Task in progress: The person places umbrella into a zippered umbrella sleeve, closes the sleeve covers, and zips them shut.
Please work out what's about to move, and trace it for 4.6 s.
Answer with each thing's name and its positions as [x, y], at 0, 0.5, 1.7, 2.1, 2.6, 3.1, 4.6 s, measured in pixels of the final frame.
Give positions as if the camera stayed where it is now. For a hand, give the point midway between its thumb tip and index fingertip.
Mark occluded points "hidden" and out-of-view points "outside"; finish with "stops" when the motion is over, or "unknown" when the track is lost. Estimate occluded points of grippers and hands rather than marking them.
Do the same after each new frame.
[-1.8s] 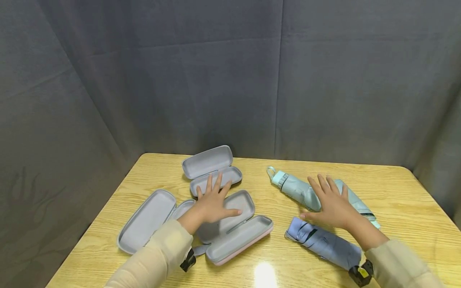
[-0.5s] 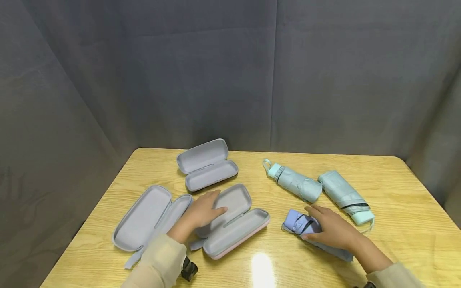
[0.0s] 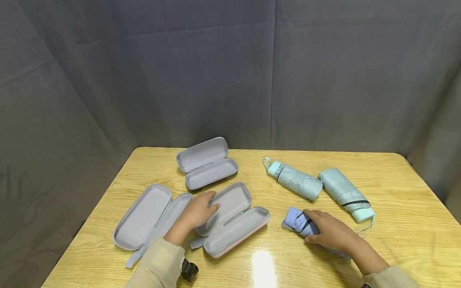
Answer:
blue folded umbrella: [318, 233] [318, 232] [318, 232] [319, 232] [319, 230] [317, 228] [302, 220]
right hand: [300, 220] [303, 221] [309, 225] [310, 224] [312, 222] [309, 222] [298, 215]

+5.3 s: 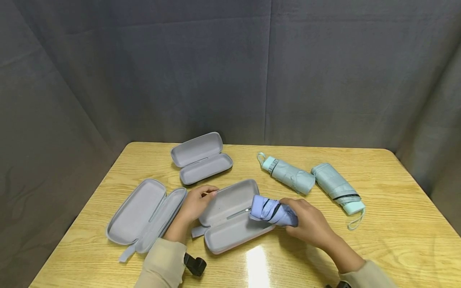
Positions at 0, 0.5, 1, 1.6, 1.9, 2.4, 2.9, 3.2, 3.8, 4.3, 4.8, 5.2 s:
pink zippered umbrella case: [236, 218] [238, 218] [239, 217] [241, 217] [242, 217] stops
blue folded umbrella: [285, 214] [277, 214] [272, 216] [270, 212] [265, 216] [257, 220] [254, 221] [250, 223] [249, 226] stops
left hand: [220, 188] [222, 187] [224, 187] [226, 186] [227, 186] [229, 186] stops
right hand: [281, 209] [274, 210] [269, 213] [268, 209] [264, 211] [256, 216] [252, 217] [249, 217] [247, 222] stops

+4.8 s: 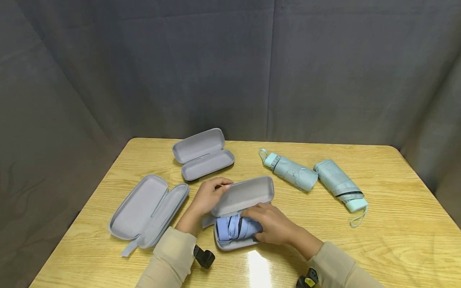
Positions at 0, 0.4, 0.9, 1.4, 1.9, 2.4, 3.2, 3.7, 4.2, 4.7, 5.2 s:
left hand: [232, 181] [233, 181] [233, 181] [233, 181] [233, 182] [230, 184] [226, 190] [224, 192] [225, 198] [228, 203] [229, 207]
right hand: [248, 220] [248, 221] [247, 222] [252, 219] [260, 217] [269, 213] [275, 192] [273, 187] [275, 184] [274, 189] [274, 191]

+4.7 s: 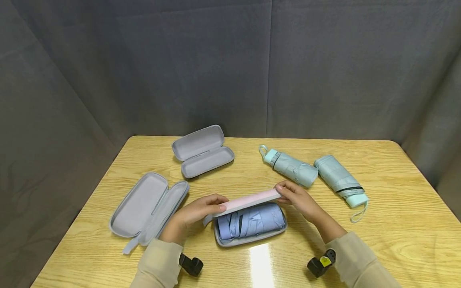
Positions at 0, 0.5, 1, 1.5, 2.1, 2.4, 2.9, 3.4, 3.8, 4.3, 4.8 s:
left hand: [228, 201] [229, 204] [230, 208] [231, 210] [233, 212] [235, 213] [236, 216] [236, 218] [237, 219] [239, 217] [240, 217]
right hand: [274, 185] [274, 188] [274, 191] [273, 194] [272, 197] [272, 199] [272, 201] [272, 202] [272, 203] [272, 206] [262, 196]

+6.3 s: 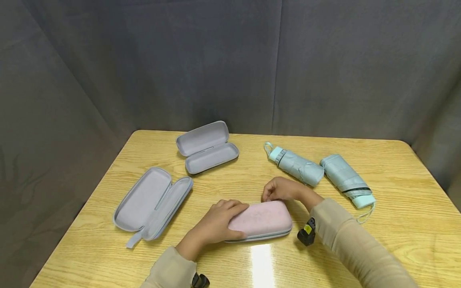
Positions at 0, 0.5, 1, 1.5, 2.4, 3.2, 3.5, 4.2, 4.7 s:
pink zippered umbrella case: [258, 221] [258, 221] [258, 221] [256, 219] [255, 213] [253, 209] [253, 207] [252, 200] [252, 200]
left hand: [248, 215] [248, 216] [248, 216] [247, 214] [246, 208] [245, 204] [245, 202] [245, 196] [245, 197]
right hand: [265, 197] [267, 198] [270, 198] [276, 197] [279, 193] [282, 191] [283, 191] [284, 194] [284, 194]

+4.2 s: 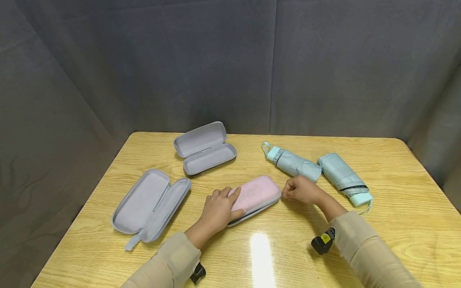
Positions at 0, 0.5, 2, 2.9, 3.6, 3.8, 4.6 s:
left hand: [244, 196] [244, 197] [247, 205] [247, 206] unknown

